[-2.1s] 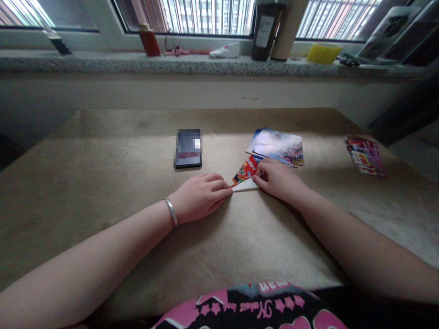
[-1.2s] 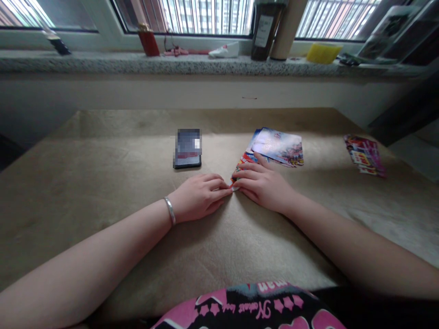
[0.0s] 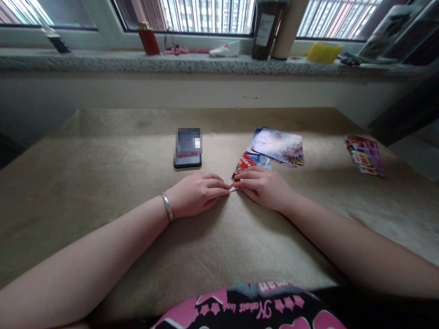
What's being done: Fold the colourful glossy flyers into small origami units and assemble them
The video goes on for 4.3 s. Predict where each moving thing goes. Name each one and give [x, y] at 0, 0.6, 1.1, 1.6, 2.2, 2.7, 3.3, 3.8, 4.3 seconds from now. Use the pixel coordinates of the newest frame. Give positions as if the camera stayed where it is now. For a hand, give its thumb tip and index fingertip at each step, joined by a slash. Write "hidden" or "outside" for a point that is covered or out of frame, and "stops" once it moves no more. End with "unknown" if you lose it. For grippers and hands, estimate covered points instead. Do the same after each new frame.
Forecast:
right hand: [241, 188]/[235, 188] [238, 182]/[239, 181] [236, 181]/[240, 181] [236, 182]/[239, 181] [237, 182]/[239, 180] [236, 189]/[228, 189] [236, 190]/[230, 188] [236, 193]/[225, 191] [239, 190]/[233, 191]

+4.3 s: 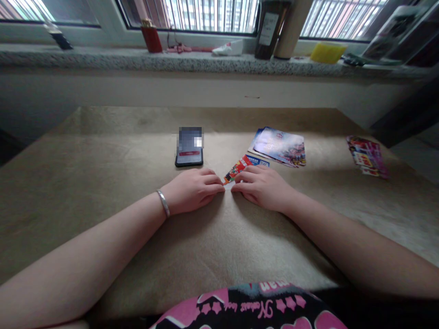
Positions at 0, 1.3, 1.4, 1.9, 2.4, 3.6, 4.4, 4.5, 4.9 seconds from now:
left hand: [218, 193]/[225, 192] [218, 192]/[225, 192] [218, 192]/[224, 192] [217, 192]/[225, 192] [217, 192]/[224, 191] [220, 192]/[226, 192] [205, 191]/[216, 196] [204, 191]/[215, 196] [201, 193]/[212, 198]
right hand: [240, 189]/[234, 191] [261, 185]/[256, 191] [263, 185]/[258, 190] [274, 186]/[268, 191] [276, 186]/[270, 193] [245, 189]/[236, 191] [248, 189]/[239, 192] stops

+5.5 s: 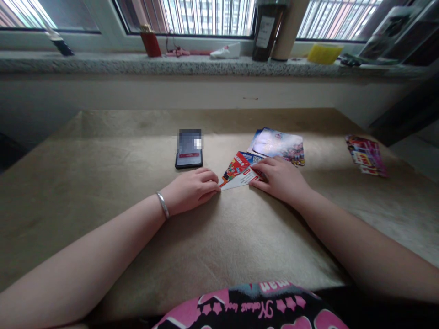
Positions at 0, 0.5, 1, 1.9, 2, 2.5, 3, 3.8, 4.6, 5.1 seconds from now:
colourful glossy folded flyer: [242, 171] [233, 175] [233, 177] [232, 180] [232, 181] [232, 185] [233, 183] [233, 182] [233, 180] [232, 170]
left hand: [217, 191]/[219, 192] [221, 199]/[233, 187] [224, 204]/[231, 180] [225, 204]/[231, 179] [225, 201]/[231, 179] [223, 196]/[226, 171] [221, 188]/[226, 166] [215, 190]/[216, 187] [202, 186]/[206, 186] [210, 179]/[207, 175]
right hand: [251, 182]/[253, 171] [247, 181]/[239, 169] [248, 179]/[239, 165] [248, 183]/[241, 174] [246, 186]/[240, 176] [247, 191]/[235, 181] [249, 190]/[237, 178] [253, 189]/[243, 177] [261, 183]/[252, 183] [254, 176]/[256, 181]

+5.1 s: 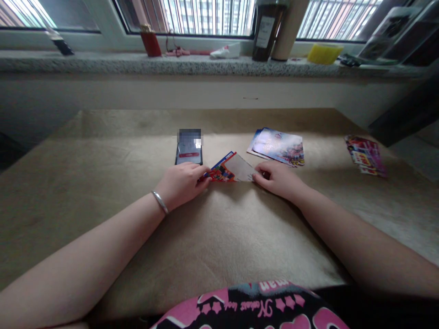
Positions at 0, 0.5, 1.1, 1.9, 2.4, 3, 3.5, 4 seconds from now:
left hand: [209, 179]/[206, 174] [209, 175]/[207, 171] [206, 176]/[208, 169] [215, 190]/[222, 189] [217, 195]/[213, 195] [223, 198]/[220, 195] [221, 184]/[221, 187] [218, 184]/[214, 187]
right hand: [254, 176]/[255, 180] [248, 178]/[250, 171] [258, 176]/[251, 169] [258, 190]/[255, 192] [254, 190]/[253, 193] [249, 189]/[248, 192] [248, 189]/[247, 191] [247, 185]/[247, 185]

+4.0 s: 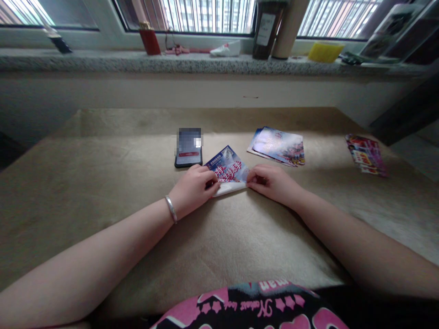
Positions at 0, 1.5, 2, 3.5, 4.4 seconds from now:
left hand: [220, 184]/[215, 187] [220, 190]/[219, 187] [221, 189]/[219, 186] [225, 194]/[227, 184] [230, 205]/[234, 186]
right hand: [249, 185]/[249, 185] [247, 186]/[240, 185] [247, 185]/[239, 185] [247, 185]/[243, 184] [252, 185]/[247, 187]

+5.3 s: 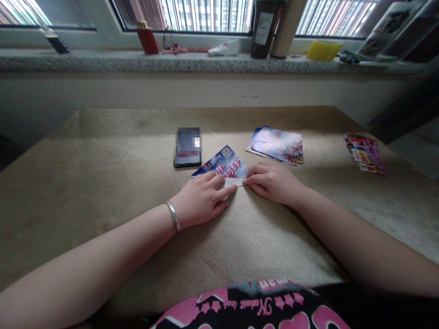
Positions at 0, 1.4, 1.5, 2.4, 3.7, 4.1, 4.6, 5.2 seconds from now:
left hand: [228, 203]/[236, 189] [229, 202]/[235, 190] [229, 202]/[235, 190] [229, 202]/[235, 190] [228, 200]/[237, 189] [229, 198]/[236, 189] [220, 195]/[228, 193] [214, 193]/[220, 199]
right hand: [249, 185]/[245, 187] [262, 180]/[251, 186] [263, 179]/[251, 186] [275, 175]/[261, 183] [252, 189]/[240, 189] stops

